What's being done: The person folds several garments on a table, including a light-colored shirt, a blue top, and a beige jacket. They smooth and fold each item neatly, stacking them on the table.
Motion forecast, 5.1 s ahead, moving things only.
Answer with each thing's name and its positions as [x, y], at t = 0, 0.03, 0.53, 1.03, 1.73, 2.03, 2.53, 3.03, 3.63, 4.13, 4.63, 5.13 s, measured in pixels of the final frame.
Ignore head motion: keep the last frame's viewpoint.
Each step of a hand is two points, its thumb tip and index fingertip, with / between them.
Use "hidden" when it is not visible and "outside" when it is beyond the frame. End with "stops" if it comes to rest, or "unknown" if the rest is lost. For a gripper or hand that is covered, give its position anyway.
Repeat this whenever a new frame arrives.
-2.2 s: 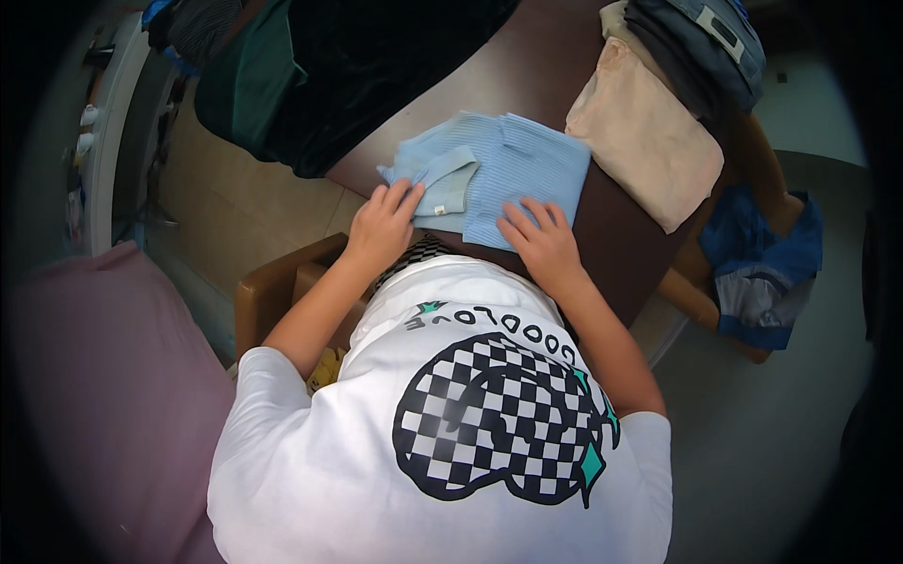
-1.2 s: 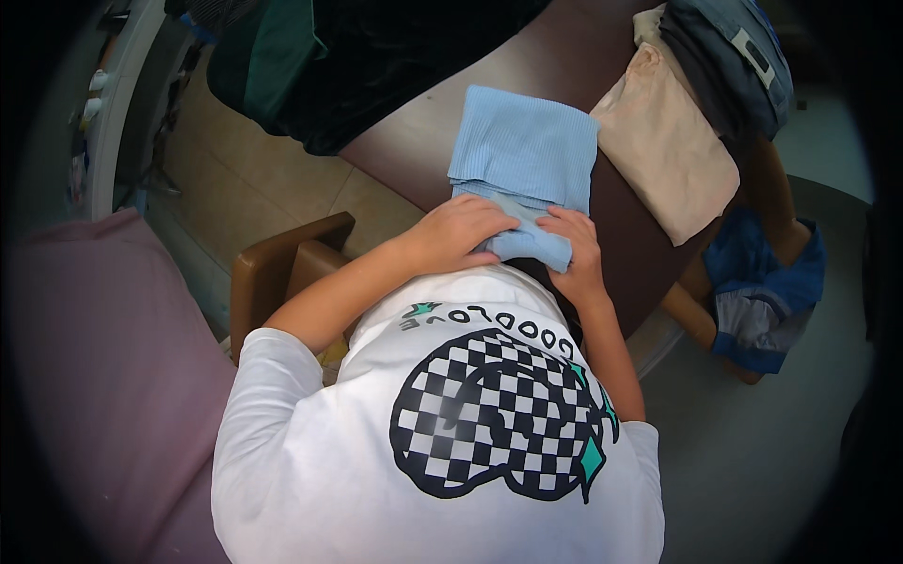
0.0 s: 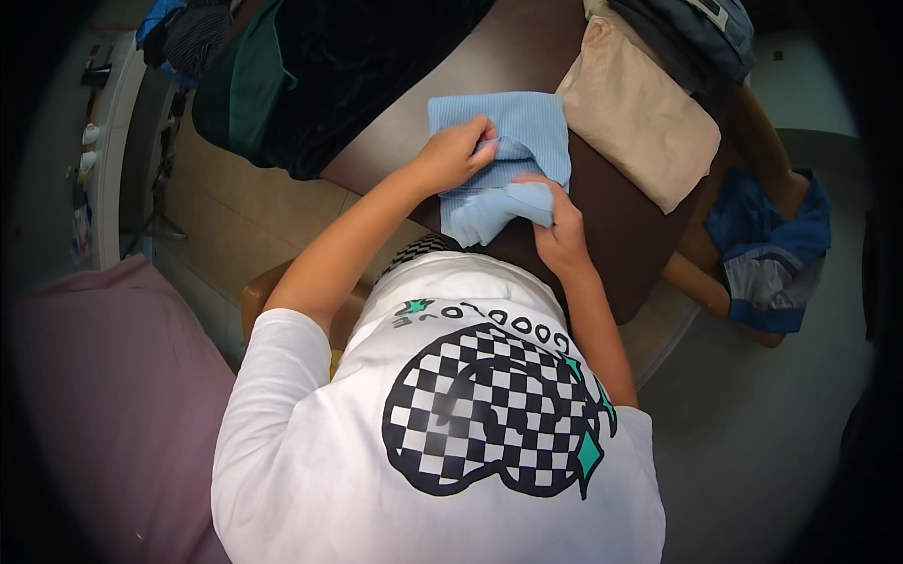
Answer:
light blue ribbed top: [505, 162] [505, 162] [504, 147] [515, 136] [513, 136] [512, 129] [508, 124] [499, 110] [502, 108] [506, 113] [508, 124] [518, 133]
left hand: [495, 151]/[489, 140] [497, 151]/[491, 139] [496, 127]/[501, 123] [505, 141]/[509, 129] [485, 145]/[475, 125] [486, 129]/[483, 113] [469, 140]/[470, 119] [463, 150]/[466, 125] [498, 160]/[500, 147] [488, 144]/[494, 127] [494, 163]/[497, 145] [501, 167]/[511, 144]
right hand: [534, 207]/[524, 182] [530, 203]/[518, 178] [520, 161]/[529, 147] [528, 147]/[537, 144] [507, 175]/[503, 158] [500, 159]/[495, 138] [505, 142]/[506, 130] [500, 131]/[503, 118] [492, 163]/[497, 152] [495, 161]/[501, 151] [507, 171]/[512, 157] [581, 170]/[583, 160]

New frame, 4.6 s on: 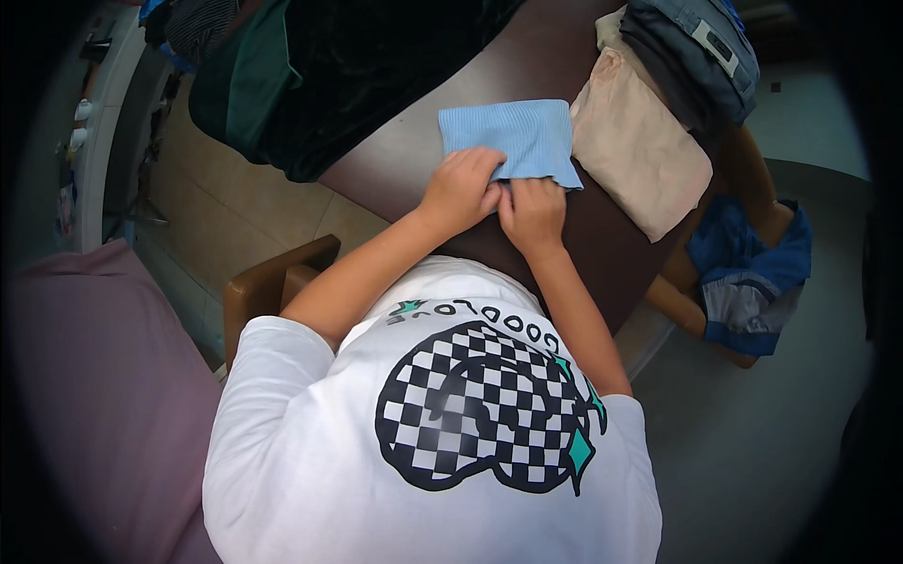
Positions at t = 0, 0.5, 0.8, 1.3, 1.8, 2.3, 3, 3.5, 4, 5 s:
light blue ribbed top: [511, 145] [520, 155] [508, 177] [514, 181] [517, 177] [520, 180] [507, 180] [498, 195] [499, 182] [487, 206]
left hand: [494, 184]/[499, 166] [499, 186]/[512, 165] [497, 199]/[517, 175] [507, 163]/[524, 148] [511, 147]/[519, 135] [523, 147]/[531, 144] [456, 185]/[468, 176] [428, 239]/[435, 219] [455, 240]/[453, 198] [410, 234]/[412, 231]
right hand: [504, 191]/[511, 177] [576, 196]/[580, 187] [557, 232]/[558, 224] [538, 203]/[538, 169] [538, 212]/[531, 195] [539, 197]/[531, 170] [543, 232]/[543, 206] [560, 242]/[562, 231] [475, 230]/[466, 203] [539, 222]/[557, 203]

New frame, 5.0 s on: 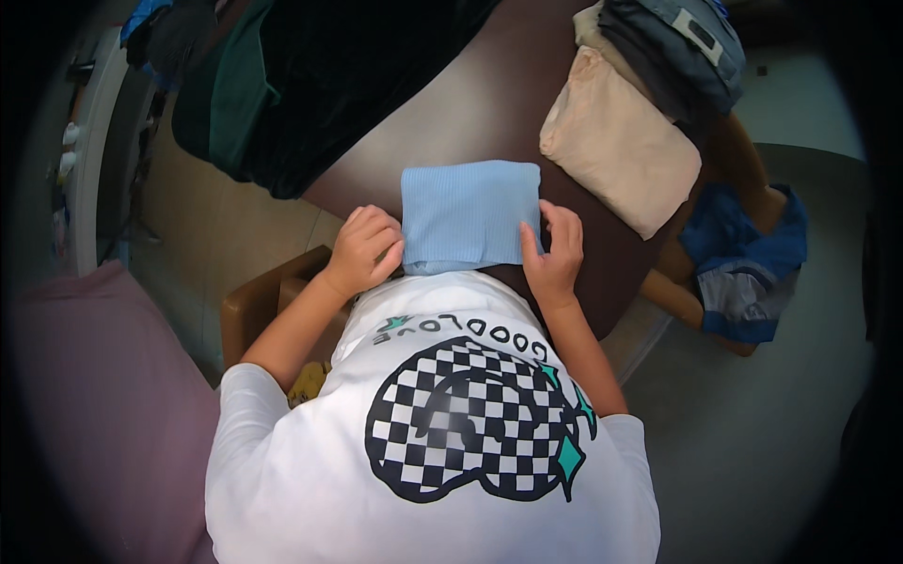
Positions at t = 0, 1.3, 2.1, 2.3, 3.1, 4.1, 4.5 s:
light blue ribbed top: [470, 214] [569, 204] [647, 146] [643, 142] [600, 147] stops
left hand: [396, 246]/[397, 243] [527, 198]/[519, 165] [612, 156]/[623, 108] [613, 148]/[619, 101] [563, 194]/[566, 156] [363, 363]/[353, 370] [392, 370]/[395, 370]
right hand: [526, 227]/[542, 206] [595, 206]/[593, 196] [620, 161]/[645, 144] [620, 154]/[644, 137] [597, 197]/[618, 174] [388, 322]/[383, 319] [365, 349]/[355, 347]

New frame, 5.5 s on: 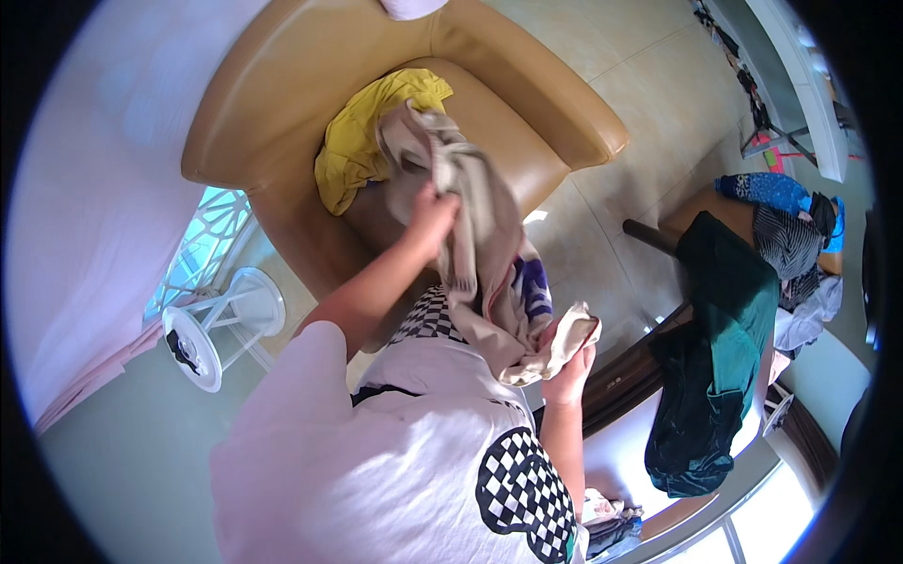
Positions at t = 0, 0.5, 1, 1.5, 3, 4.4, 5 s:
beige zip jacket: [477, 247] [639, 372] [657, 562] [601, 494] [623, 521] [609, 495] [607, 486]
left hand: [457, 198]/[458, 181] [586, 420]/[614, 404] [583, 536]/[602, 544] [592, 435]/[589, 427] [690, 499]/[691, 489] [636, 459]/[643, 454] [650, 424]/[662, 413]
right hand: [577, 342]/[569, 312] [610, 408]/[624, 377] outside/[616, 560] [545, 507]/[555, 510] [546, 524]/[551, 530] [595, 470]/[603, 473] [536, 510]/[536, 506]

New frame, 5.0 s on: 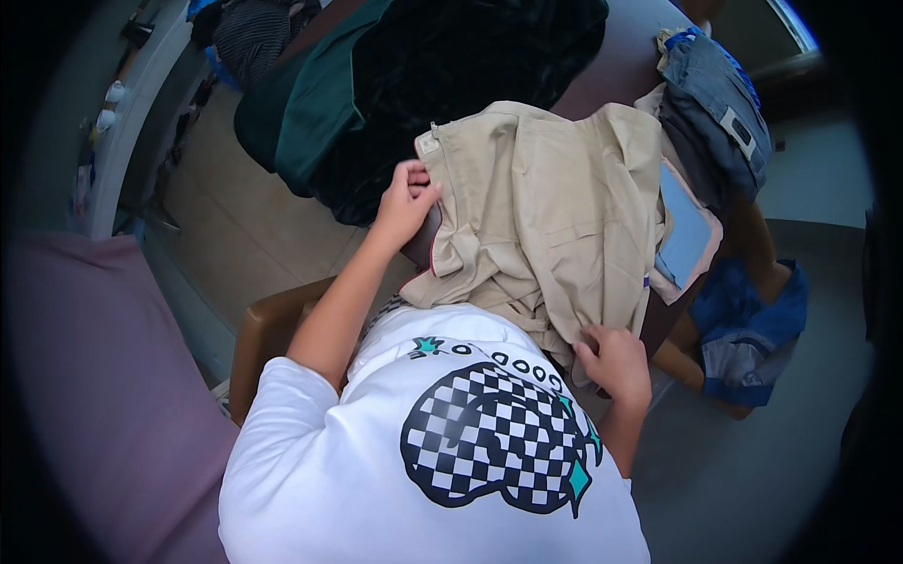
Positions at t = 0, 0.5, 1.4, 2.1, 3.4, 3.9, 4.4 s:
beige zip jacket: [547, 219] [533, 218] [546, 218] [539, 229] [558, 248] [556, 248] [569, 241]
left hand: [437, 187]/[423, 169] [446, 144]/[434, 129] [462, 167]/[453, 158] [457, 186]/[459, 161] [515, 219]/[516, 212] [519, 232]/[510, 218] [509, 231]/[517, 235]
right hand: [582, 342]/[587, 331] [513, 141]/[521, 116] [558, 188]/[563, 174] [532, 156]/[530, 144] [562, 236]/[577, 227] [553, 217]/[545, 211] [535, 240]/[529, 244]

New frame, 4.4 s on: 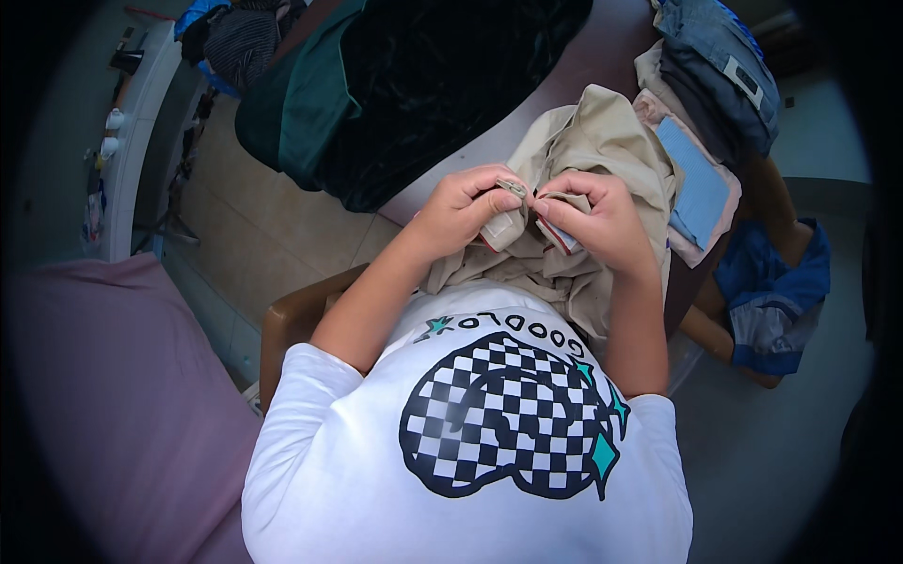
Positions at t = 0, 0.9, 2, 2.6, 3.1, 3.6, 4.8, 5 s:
beige zip jacket: [578, 204] [578, 189] [578, 186] [575, 187] [567, 195] [567, 193] stops
left hand: [515, 200]/[524, 204] [510, 213]/[516, 211] [512, 227]/[515, 225] [505, 219]/[514, 216] [506, 214]/[513, 203] [504, 208]/[509, 195] [510, 229]/[516, 215] [509, 228]/[514, 211]
right hand: [542, 206]/[538, 211] [526, 226]/[526, 234] [523, 240]/[527, 250] [539, 234]/[536, 237] [539, 240]/[528, 240] [542, 231]/[534, 229] [537, 238]/[536, 247] [539, 239]/[538, 248]

